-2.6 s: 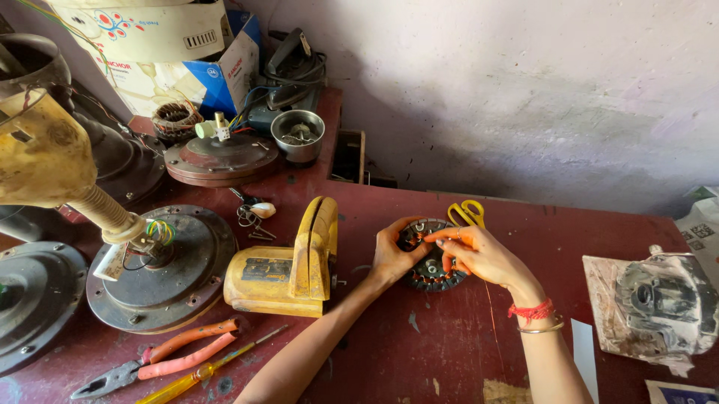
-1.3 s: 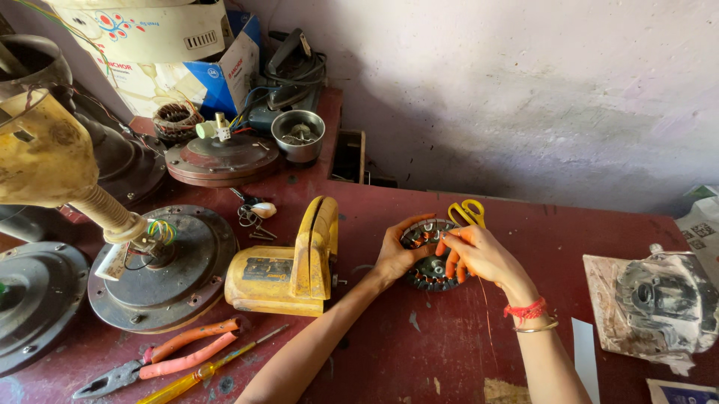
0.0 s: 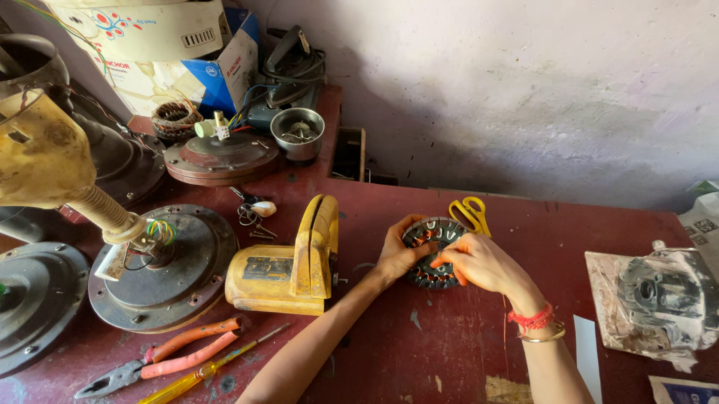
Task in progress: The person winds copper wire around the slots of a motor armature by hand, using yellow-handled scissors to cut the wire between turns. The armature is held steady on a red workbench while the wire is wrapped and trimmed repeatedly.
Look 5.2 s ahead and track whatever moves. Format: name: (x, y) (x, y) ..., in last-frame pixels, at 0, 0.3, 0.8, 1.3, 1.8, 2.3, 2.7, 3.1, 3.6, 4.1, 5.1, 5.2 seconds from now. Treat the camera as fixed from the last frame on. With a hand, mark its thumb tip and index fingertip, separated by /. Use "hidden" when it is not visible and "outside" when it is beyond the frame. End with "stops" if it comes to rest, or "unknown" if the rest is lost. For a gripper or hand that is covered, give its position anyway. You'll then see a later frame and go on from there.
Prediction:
thin copper wire: (503, 309) (511, 325) hidden hidden hidden (484, 283) (468, 303) (426, 299) (440, 244) (434, 240) hidden hidden
left hand: (438, 247)/(433, 226) (439, 245)/(432, 224) (441, 247)/(437, 227) (439, 245)/(436, 225) (440, 247)/(434, 226) (440, 248)/(448, 228) (438, 243)/(440, 227) (437, 243)/(437, 230) (445, 249)/(444, 218) (444, 243)/(430, 216) (433, 233)/(431, 218) (434, 233)/(433, 216)
right hand: (445, 253)/(437, 268) (444, 263)/(449, 270) (455, 270)/(460, 277) (512, 293)/(480, 281) (530, 235)/(521, 212) (475, 206)/(463, 194) (468, 286)/(446, 234) (443, 252)/(422, 243) (451, 245)/(447, 239) (439, 240)/(438, 232) (453, 215)/(442, 213) (449, 217)/(437, 211)

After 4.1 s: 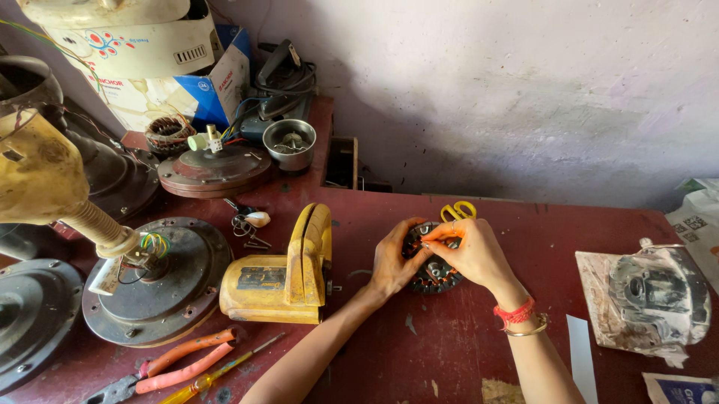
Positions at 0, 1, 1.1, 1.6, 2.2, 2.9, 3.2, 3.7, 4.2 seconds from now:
thin copper wire: (425, 244) hidden hidden hidden hidden hidden hidden (459, 290) (476, 271)
left hand: (435, 247)/(421, 220) (424, 237)/(422, 222) (424, 237)/(423, 220) (425, 242)/(421, 221) (425, 241)/(421, 227) (424, 240)/(423, 238) (429, 250)/(419, 223) (439, 255)/(412, 214) (422, 238)/(415, 224)
right hand: (430, 243)/(428, 236) (442, 219)/(432, 217) (439, 221)/(428, 215) (430, 224)/(415, 211) (443, 219)/(436, 210) (442, 241)/(438, 236) (447, 258)/(447, 255) (434, 264)/(427, 256) (462, 215)/(448, 213)

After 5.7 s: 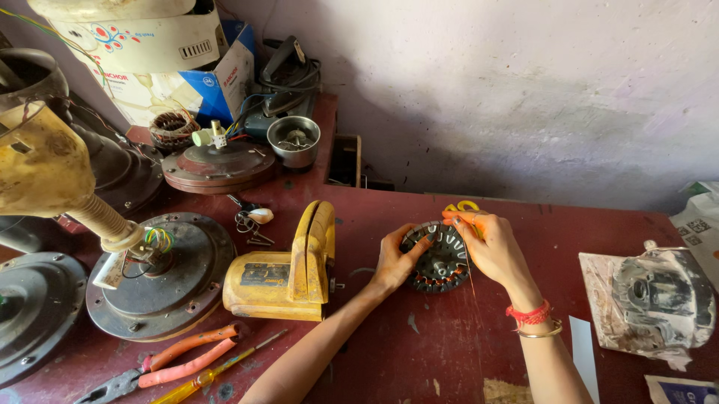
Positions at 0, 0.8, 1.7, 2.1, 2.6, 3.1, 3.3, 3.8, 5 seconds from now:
thin copper wire: (471, 278) (454, 270) (421, 262) (422, 256) (420, 270) (446, 266) (456, 264) (480, 260) (443, 226)
left hand: (428, 238)/(428, 237) (428, 237)/(422, 218) (432, 243)/(424, 218) (425, 238)/(421, 219) (415, 237)/(421, 218) (410, 238)/(418, 217) (412, 240)/(420, 219) (422, 237)/(423, 217) (426, 239)/(423, 209)
right hand: (457, 221)/(451, 214) (449, 261)/(443, 264) (428, 267)/(423, 261) (428, 261)/(417, 255) (436, 279)/(424, 268) (499, 227)/(481, 202) (487, 220)/(475, 196) (469, 209)/(454, 197) (444, 221)/(431, 227)

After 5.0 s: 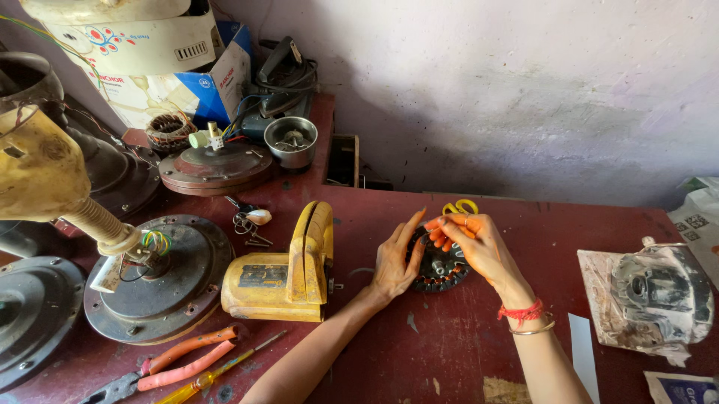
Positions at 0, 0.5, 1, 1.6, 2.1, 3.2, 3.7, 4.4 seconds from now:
thin copper wire: (440, 224) (424, 220) hidden hidden (452, 216) (485, 289) hidden hidden
left hand: (423, 238)/(420, 208) (421, 240)/(422, 217) (419, 238)/(412, 213) (421, 239)/(418, 219) (422, 239)/(423, 226) (416, 249)/(419, 217) (427, 234)/(411, 204) (426, 236)/(417, 213)
right hand: (441, 220)/(428, 227) (452, 210)/(431, 212) (441, 217)/(423, 217) (444, 214)/(427, 213) (452, 216)/(445, 214) (454, 242)/(447, 247) (449, 261)/(430, 251) (450, 219)/(427, 209)

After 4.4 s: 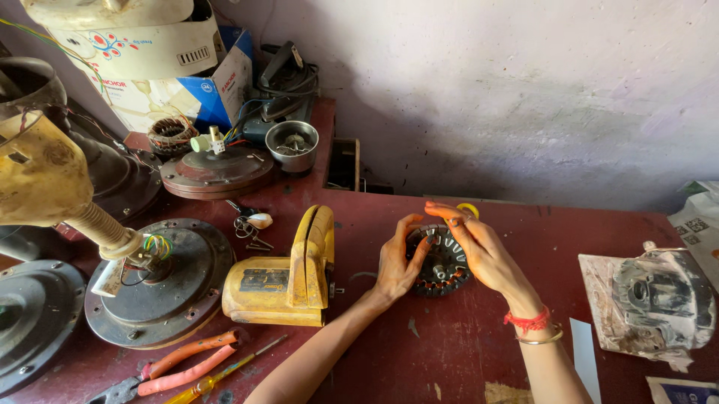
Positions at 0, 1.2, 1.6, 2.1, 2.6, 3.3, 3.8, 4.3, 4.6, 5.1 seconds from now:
thin copper wire: hidden (468, 270) (467, 270) (465, 274) (471, 285) (470, 288) (452, 246) (489, 269) (464, 241) (470, 261)
left hand: (428, 239)/(419, 216) (430, 239)/(430, 235) (429, 239)/(429, 239) (429, 239)/(430, 240) (424, 238)/(420, 232) (442, 255)/(419, 225) (427, 236)/(419, 226) (429, 235)/(419, 231) (430, 236)/(420, 222) (437, 254)/(431, 224)
right hand: (452, 222)/(429, 212) (456, 220)/(447, 221) (456, 230)/(449, 228) (451, 237)/(447, 235) (456, 260)/(445, 258) (446, 260)/(440, 254) (448, 244)/(435, 237) (467, 226)/(451, 225) (464, 235)/(449, 229) (474, 262)/(460, 252)

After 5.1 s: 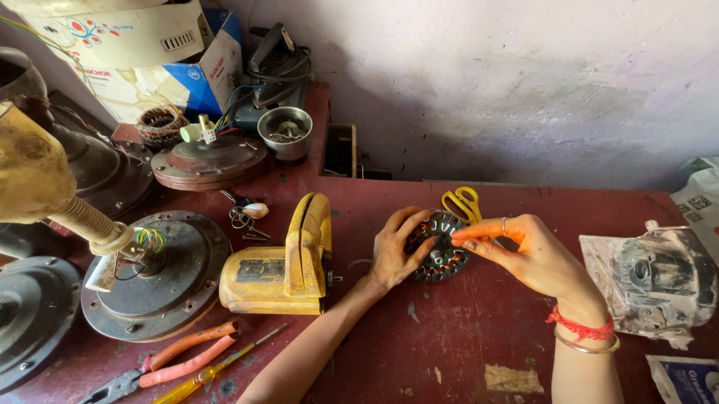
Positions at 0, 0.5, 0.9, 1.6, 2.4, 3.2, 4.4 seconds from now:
thin copper wire: (467, 247) (489, 258) (443, 237) (449, 230) (512, 302) (518, 317) (488, 288)
left hand: (434, 240)/(428, 210) (433, 233)/(438, 225) (434, 232)/(437, 224) (433, 233)/(431, 208) stops
right hand: (471, 247)/(457, 238) (491, 258)/(470, 251) (449, 240)/(445, 237) (456, 230)/(451, 224) (459, 226)/(461, 220) (467, 224)/(473, 219) (462, 203)/(458, 206)

